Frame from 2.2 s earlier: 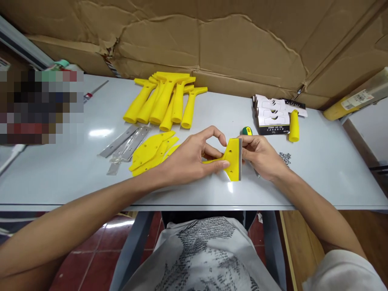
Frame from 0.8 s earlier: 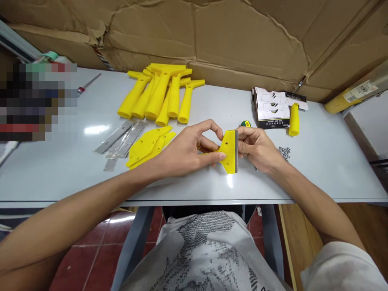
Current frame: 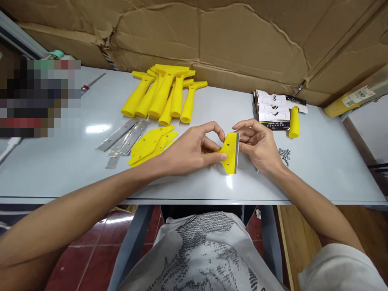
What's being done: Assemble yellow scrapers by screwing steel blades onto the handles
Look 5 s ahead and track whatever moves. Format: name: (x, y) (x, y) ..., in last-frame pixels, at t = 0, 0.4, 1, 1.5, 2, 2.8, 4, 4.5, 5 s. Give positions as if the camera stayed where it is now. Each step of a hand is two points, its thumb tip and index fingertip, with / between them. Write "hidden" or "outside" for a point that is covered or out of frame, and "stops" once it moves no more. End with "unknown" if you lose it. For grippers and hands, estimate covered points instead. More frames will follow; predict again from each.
yellow scraper with steel blade: (229, 152) (229, 153) (226, 149) (226, 147) (224, 144) (226, 146) (226, 143) (226, 143) (226, 150)
left hand: (230, 159)/(223, 143) (229, 159)/(221, 143) (226, 153)/(220, 140) (230, 149)/(225, 139) (233, 150)/(219, 139) (233, 152)/(222, 141) (236, 150)/(223, 139) (230, 150)/(221, 140) (228, 154)/(225, 144)
right hand: (230, 146)/(235, 130) (229, 145)/(237, 126) (227, 147)/(239, 120) (227, 146)/(235, 127) (228, 144)/(233, 137) (259, 139)/(257, 138) (230, 150)/(232, 149) (274, 148)/(273, 149) (236, 146)/(235, 147)

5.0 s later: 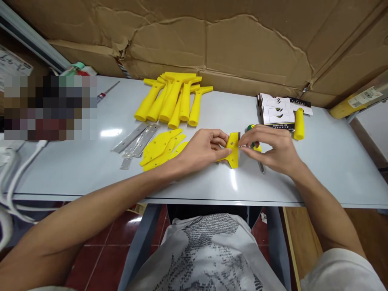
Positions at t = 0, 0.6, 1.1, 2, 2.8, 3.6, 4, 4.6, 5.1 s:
left hand: (234, 155)/(231, 146) (234, 153)/(231, 148) (236, 154)/(232, 147) (239, 154)/(233, 149) (236, 152)/(233, 148) (235, 149)/(227, 146) (236, 150)/(226, 147) (237, 148)/(226, 148) (236, 146)/(223, 151)
right hand: (242, 148)/(241, 149) (235, 146)/(232, 146) (235, 146)/(233, 146) (232, 152)/(237, 141) (235, 151)/(237, 141) (236, 150)/(238, 148) stops

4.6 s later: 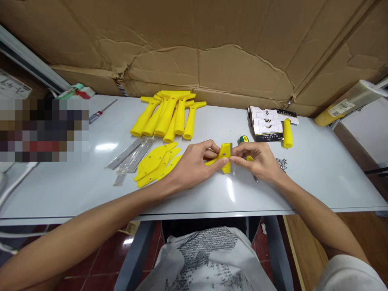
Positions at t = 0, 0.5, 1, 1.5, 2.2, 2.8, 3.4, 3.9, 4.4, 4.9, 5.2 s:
yellow scraper with steel blade: (224, 157) (225, 157) (225, 156) (226, 164) stops
green and yellow screwdriver: (249, 156) (249, 156) (249, 156) (249, 156) (251, 136) (250, 137) (249, 139) (248, 139) (248, 141) (247, 144) (246, 144)
left hand: (230, 159)/(220, 159) (228, 158)/(216, 163) (229, 156)/(216, 160) (219, 167)/(220, 169) (221, 168)/(221, 168) (221, 169)/(222, 171) (222, 169)/(220, 168) stops
right hand: (227, 162)/(231, 160) (228, 162)/(232, 162) (229, 160)/(230, 160) (243, 148)/(244, 139) (246, 136)/(259, 110) (246, 140)/(258, 109) (244, 143)/(259, 109) (243, 147)/(261, 111) (250, 143)/(264, 116) (252, 146)/(268, 119) (255, 142)/(265, 117)

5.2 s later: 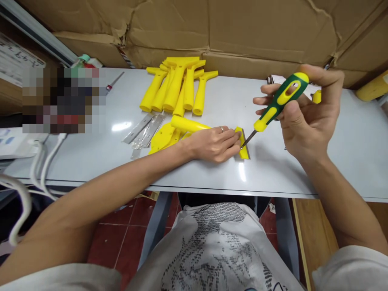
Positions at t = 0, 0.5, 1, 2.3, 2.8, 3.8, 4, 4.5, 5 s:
yellow scraper with steel blade: (242, 143) (241, 143) (242, 144) (242, 144) (242, 140) (241, 131) stops
green and yellow screwdriver: (273, 109) (276, 108) (277, 110) (269, 112) (269, 108) (280, 104) (279, 104) (274, 105) (271, 109)
left hand: (237, 145)/(233, 145) (237, 146)/(234, 144) (237, 147)/(234, 145) (237, 147)/(233, 146) (238, 144)/(234, 141) (226, 132)/(235, 131) stops
right hand: (282, 110)/(301, 74) (277, 115)/(302, 78) (279, 115)/(309, 78) (278, 117)/(300, 77) (269, 129)/(293, 72) (273, 120)/(309, 68) (275, 117)/(302, 65) (269, 122)/(294, 70) (260, 128)/(282, 82)

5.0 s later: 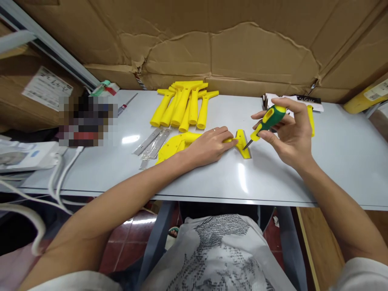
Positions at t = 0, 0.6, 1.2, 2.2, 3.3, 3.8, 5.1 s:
right hand: (255, 142)/(270, 105) (251, 140)/(274, 101) (269, 126)/(286, 90) (259, 139)/(269, 102) (262, 131)/(277, 93) (259, 136)/(273, 100) (262, 131)/(283, 91)

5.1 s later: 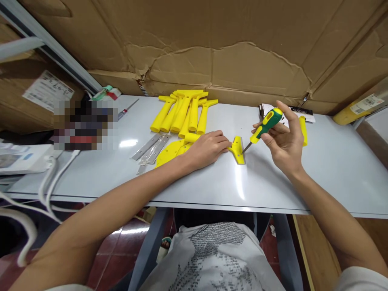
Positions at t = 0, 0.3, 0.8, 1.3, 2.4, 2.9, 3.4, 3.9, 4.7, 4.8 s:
green and yellow screwdriver: (262, 129) (259, 130) (259, 130) (255, 134) (254, 132) (254, 135) (255, 136) (262, 150) stops
left hand: (230, 148)/(230, 147) (230, 148)/(230, 147) (230, 148)/(230, 147) (230, 147)/(231, 147) (222, 148)/(226, 150) (226, 150)/(226, 151) (227, 150)/(226, 152) (232, 148)/(235, 146) (228, 148)/(238, 146) (229, 147)/(238, 146)
right hand: (259, 139)/(278, 104) (259, 139)/(274, 104) (259, 140)/(272, 106) (257, 143)/(261, 115) (246, 139)/(262, 111) (247, 142)/(261, 113) (251, 147)/(267, 112) (250, 137)/(253, 144) (248, 142)/(254, 148) (247, 142)/(253, 148)

